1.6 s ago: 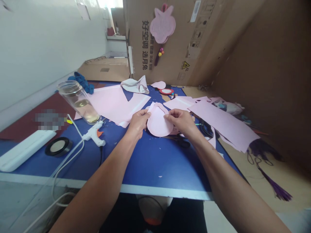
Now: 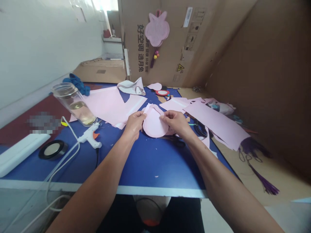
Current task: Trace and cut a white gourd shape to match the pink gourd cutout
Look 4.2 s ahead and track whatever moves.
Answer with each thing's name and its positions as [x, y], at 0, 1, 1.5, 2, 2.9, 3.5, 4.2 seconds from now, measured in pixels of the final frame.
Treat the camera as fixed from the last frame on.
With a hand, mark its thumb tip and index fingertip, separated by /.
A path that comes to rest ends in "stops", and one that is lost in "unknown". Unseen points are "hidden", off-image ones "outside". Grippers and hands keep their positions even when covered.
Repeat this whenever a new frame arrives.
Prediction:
pink gourd outline cutout (hollow): [155, 122] [158, 120] [157, 119] [165, 119] [170, 127] stops
solid pink gourd cutout: [154, 122] [147, 119] [146, 126] [148, 124] [138, 123] stops
white fabric piece with pink pattern: [132, 87] [132, 87] [132, 87] [132, 87] [129, 89] [158, 66] [178, 108]
left hand: [148, 115]/[147, 116] [143, 113]/[142, 114] [153, 115]/[150, 109] [151, 115]/[151, 113] [151, 127]/[151, 125] [146, 112]/[145, 108] [177, 136]/[164, 108]
right hand: [160, 117]/[162, 119] [162, 114]/[164, 118] [161, 113]/[164, 117] [174, 109]/[176, 112] [138, 92]/[141, 89] [169, 34]/[166, 25] [197, 70]/[202, 62]

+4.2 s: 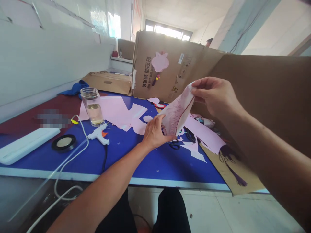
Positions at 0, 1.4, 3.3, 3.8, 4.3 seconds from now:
white fabric piece with pink pattern: [177, 113] [151, 68] [170, 99] [157, 115] [145, 128]
left hand: [174, 137]/[166, 115] [122, 41]/[122, 50] [141, 116]/[141, 116] [155, 128]/[162, 132] [136, 139]/[131, 127]
right hand: [190, 91]/[192, 87] [179, 60]/[182, 58] [182, 88]/[177, 88] unknown

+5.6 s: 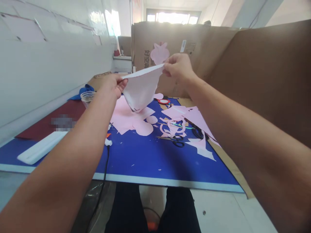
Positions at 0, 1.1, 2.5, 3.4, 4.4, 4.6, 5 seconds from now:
pink gourd outline cutout (hollow): [169, 128] [179, 127] [157, 135] [180, 125] [146, 147] stops
white fabric piece with pink pattern: [142, 87] [150, 138] stops
left hand: [119, 80]/[122, 74] [152, 169]/[153, 160] [143, 178]/[143, 168] [166, 159]/[166, 147] [137, 167]/[139, 157] [137, 167]/[141, 158] [137, 168]/[141, 160]
right hand: [165, 67]/[164, 68] [185, 124]/[188, 127] [161, 132]/[167, 134] [187, 120]/[193, 124] [152, 143]/[154, 143] stops

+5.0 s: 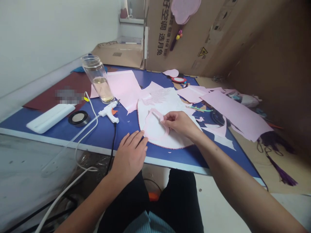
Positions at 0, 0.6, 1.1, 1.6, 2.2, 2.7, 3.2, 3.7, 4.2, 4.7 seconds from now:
left hand: [144, 147]/[149, 140] [144, 147]/[149, 137] [144, 147]/[150, 138] [168, 131]/[161, 117] [165, 131]/[159, 117] stops
right hand: [163, 122]/[164, 124] [163, 123]/[162, 122] [172, 118]/[168, 116] [171, 118]/[166, 118] [193, 112]/[188, 109] [199, 121]/[193, 118] [207, 122]/[203, 119] [210, 114]/[208, 114] [206, 110]/[206, 109] [207, 110]/[208, 108]

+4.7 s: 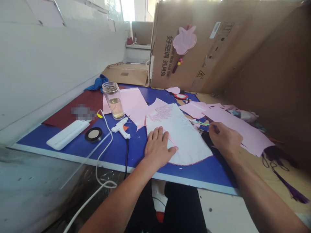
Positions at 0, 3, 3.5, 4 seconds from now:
large pink paper sheet: [241, 131] [248, 133] [245, 133] [244, 129]
right hand: [212, 126]/[212, 124] [224, 116]/[223, 116] [222, 116]/[226, 114] [251, 93]/[254, 91]

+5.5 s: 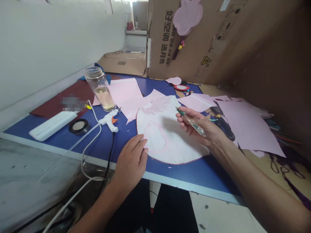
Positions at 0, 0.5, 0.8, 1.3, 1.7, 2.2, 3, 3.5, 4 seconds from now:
clear pen with green grip: [191, 122] [188, 124] [178, 133] stops
left hand: [145, 148]/[149, 141] [145, 148]/[150, 141] [144, 148]/[149, 142] [145, 149]/[149, 142] [146, 149]/[149, 142] [146, 149]/[149, 142] [139, 142]/[147, 137] [152, 163]/[154, 154] [152, 164]/[153, 154]
right hand: [182, 117]/[180, 110] [177, 121]/[173, 121] [171, 131]/[164, 131] [169, 130]/[163, 130] [170, 130]/[163, 130] [170, 130]/[164, 131] [169, 130]/[164, 128] [170, 129]/[163, 124] [170, 130]/[163, 124]

